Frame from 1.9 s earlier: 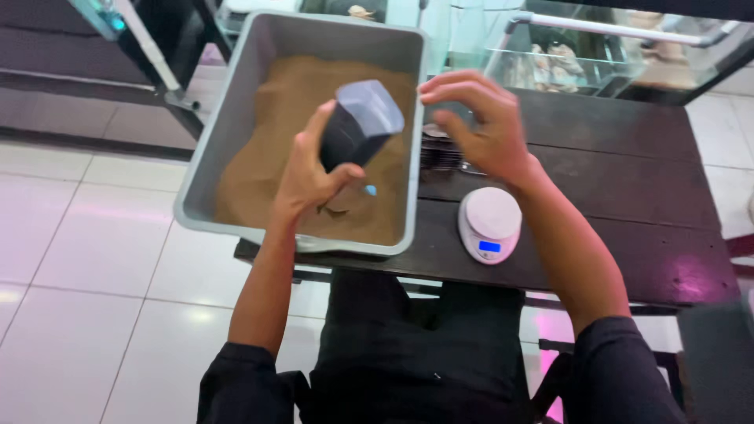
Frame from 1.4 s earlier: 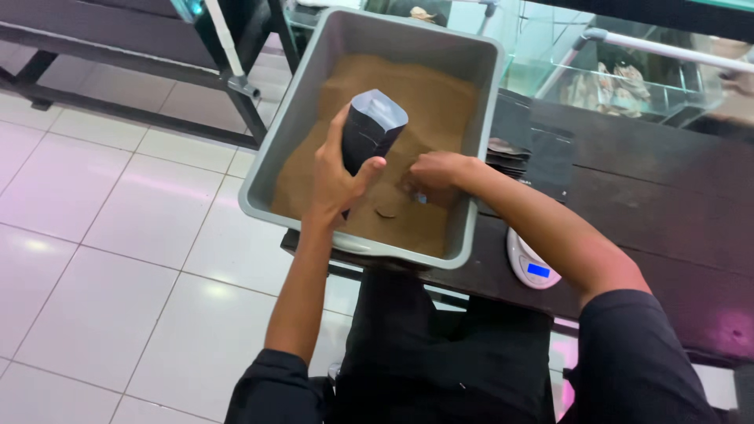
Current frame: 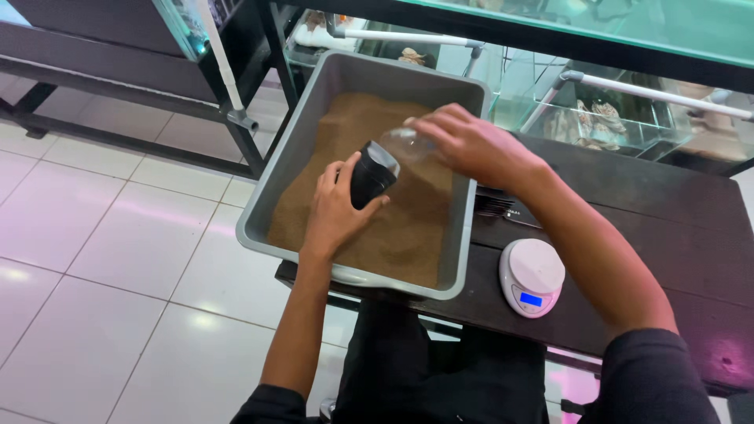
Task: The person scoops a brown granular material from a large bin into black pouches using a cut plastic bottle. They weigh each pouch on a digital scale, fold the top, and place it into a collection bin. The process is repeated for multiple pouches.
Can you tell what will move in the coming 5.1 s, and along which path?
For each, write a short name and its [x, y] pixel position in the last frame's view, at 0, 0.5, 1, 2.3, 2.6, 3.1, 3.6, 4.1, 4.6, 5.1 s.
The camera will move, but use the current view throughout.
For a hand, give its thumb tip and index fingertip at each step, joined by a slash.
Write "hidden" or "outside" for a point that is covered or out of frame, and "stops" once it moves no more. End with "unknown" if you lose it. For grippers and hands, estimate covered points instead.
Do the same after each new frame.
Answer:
black stand-up pouch: [368, 180] [351, 167] [362, 172] [361, 173] [367, 178] [360, 173] [358, 174] [365, 182] [359, 176] [356, 176]
cut plastic bottle scoop with blue cap: [409, 141] [387, 238] [432, 145] [418, 173] [411, 140] [412, 167] [410, 211] [399, 146] [399, 206] [421, 195]
left hand: [390, 204]/[358, 152] [378, 178]/[333, 138] [391, 194]/[351, 147] [386, 188]/[347, 147] [391, 199]/[357, 152] [383, 188]/[345, 147] [381, 188]/[345, 148] [389, 202]/[358, 155] [382, 188]/[346, 149] [379, 184]/[343, 148]
right hand: [436, 152]/[415, 133] [387, 242]/[397, 235] [454, 153]/[442, 131] [437, 172]/[426, 159] [433, 151]/[423, 126] [443, 165]/[432, 165] [418, 220]/[418, 209] [421, 162]/[415, 136] [424, 204]/[427, 199] [430, 203]/[423, 187]

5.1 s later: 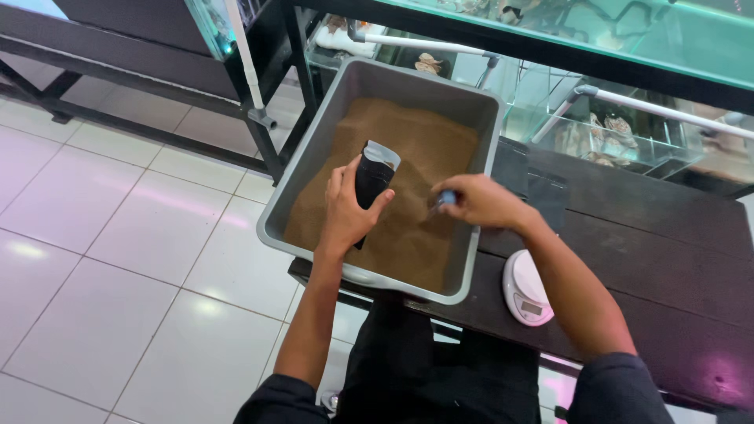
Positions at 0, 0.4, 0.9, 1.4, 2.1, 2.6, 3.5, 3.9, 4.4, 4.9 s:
cut plastic bottle scoop with blue cap: [434, 204] [428, 152] [429, 165] [414, 228] [409, 146] [393, 247] [408, 145] [407, 246] [436, 178] [403, 150]
left hand: [394, 192]/[361, 155] [403, 208]/[376, 166] [393, 197]/[361, 163] [387, 195]/[355, 162] [395, 204]/[365, 166] [383, 191]/[351, 161] [397, 205]/[369, 167] stops
right hand: [441, 211]/[435, 196] [450, 169]/[442, 142] [446, 172]/[434, 157] [420, 237]/[417, 224] [437, 159]/[423, 138] [402, 262]/[403, 252] [439, 155]/[422, 134] [425, 247]/[428, 244] [449, 186]/[440, 171] [429, 167]/[416, 139]

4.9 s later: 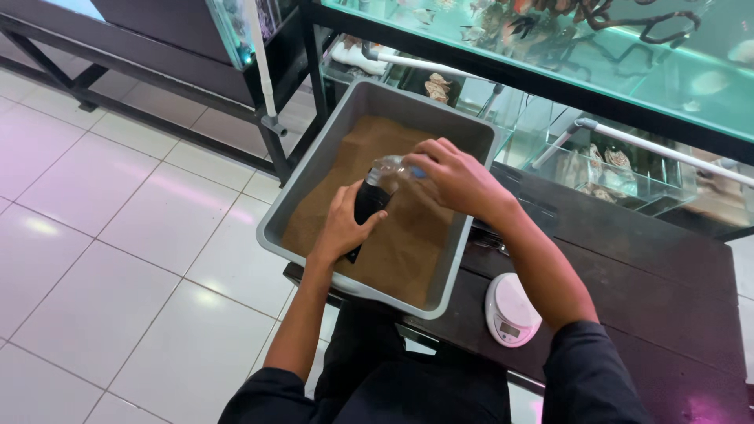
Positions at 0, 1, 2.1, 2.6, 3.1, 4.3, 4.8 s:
cut plastic bottle scoop with blue cap: [396, 170] [430, 181] [396, 257] [429, 159] [416, 183] [401, 167] [399, 254]
right hand: [419, 187]/[408, 161] [444, 189]/[437, 174] [395, 275]/[399, 261] [447, 177]/[444, 152] [437, 189]/[428, 176] [417, 188]/[410, 165] [408, 230]/[397, 206]

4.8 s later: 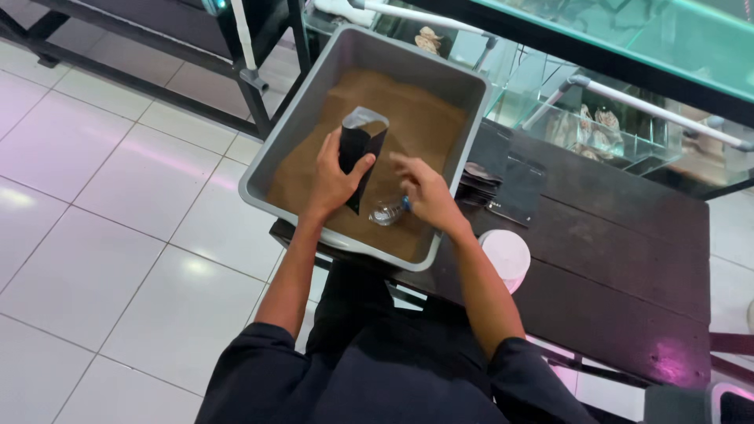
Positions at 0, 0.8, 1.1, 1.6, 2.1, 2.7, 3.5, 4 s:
black stand-up pouch: [359, 153] [480, 183] [561, 235] [602, 287] [608, 298] [609, 300] [544, 249] [531, 247]
left hand: [374, 156]/[352, 124] [516, 221]/[472, 138] [598, 277]/[566, 191] [617, 310]/[615, 253] [601, 287]/[607, 273] [600, 288]/[597, 265] [526, 236]/[525, 233] [488, 234]/[493, 225]
right hand: [401, 184]/[390, 158] [458, 211]/[493, 163] [532, 256]/[576, 222] [581, 300]/[612, 277] [607, 318]/[612, 309] [612, 319]/[624, 312] [558, 257]/[560, 258] [562, 278]/[563, 269]

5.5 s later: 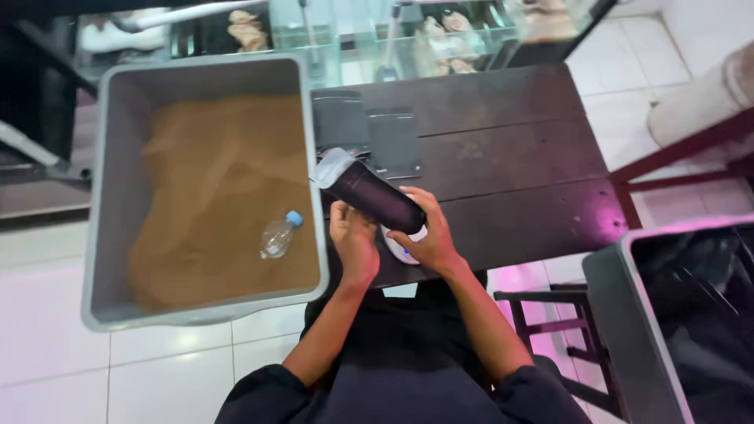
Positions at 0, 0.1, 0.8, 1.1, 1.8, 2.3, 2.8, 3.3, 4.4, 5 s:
black stand-up pouch: [370, 194] [355, 193] [293, 193] [286, 194] [307, 180] [400, 183] [426, 202] [422, 200] [407, 185] [344, 177]
left hand: [357, 204]/[356, 204] [343, 204]/[340, 204] [301, 214]/[292, 206] [296, 214]/[288, 203] [300, 208]/[288, 196] [367, 194]/[371, 183] [400, 206]/[402, 190] [369, 208]/[370, 196] [384, 196]/[385, 195] [328, 198]/[324, 187]
right hand: [386, 232]/[408, 196] [376, 231]/[395, 193] [321, 216]/[318, 174] [309, 217]/[301, 175] [343, 213]/[359, 172] [394, 225]/[410, 193] [414, 232]/[431, 204] [458, 208]/[457, 195] [438, 212]/[445, 204] [376, 222]/[402, 177]

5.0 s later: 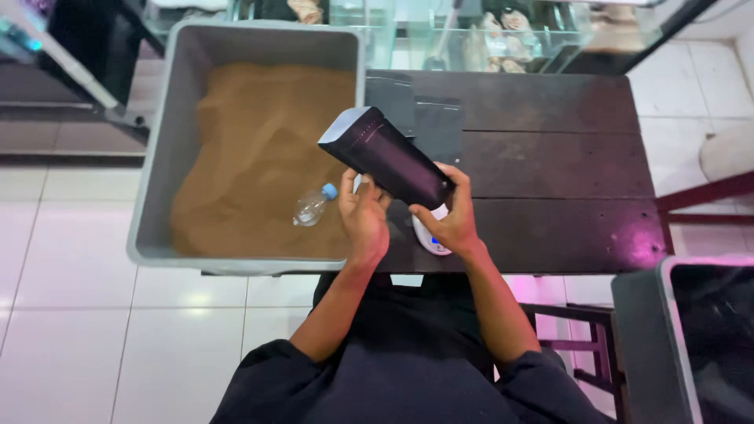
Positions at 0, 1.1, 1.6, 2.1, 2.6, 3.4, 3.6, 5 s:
black stand-up pouch: [385, 159] [361, 156] [418, 163] [454, 190] [450, 196] [450, 196] [453, 197] [339, 163]
left hand: [367, 177]/[365, 166] [350, 181]/[346, 174] [389, 174]/[389, 162] [430, 187]/[438, 178] [408, 193]/[413, 178] [418, 202]/[420, 186] [435, 202]/[433, 187] [338, 180]/[333, 176]
right hand: [411, 208]/[444, 167] [398, 185]/[415, 146] [419, 206]/[437, 176] [444, 219]/[463, 192] [472, 210]/[480, 191] [470, 213]/[477, 199] [473, 207]/[476, 202] [355, 189]/[359, 145]

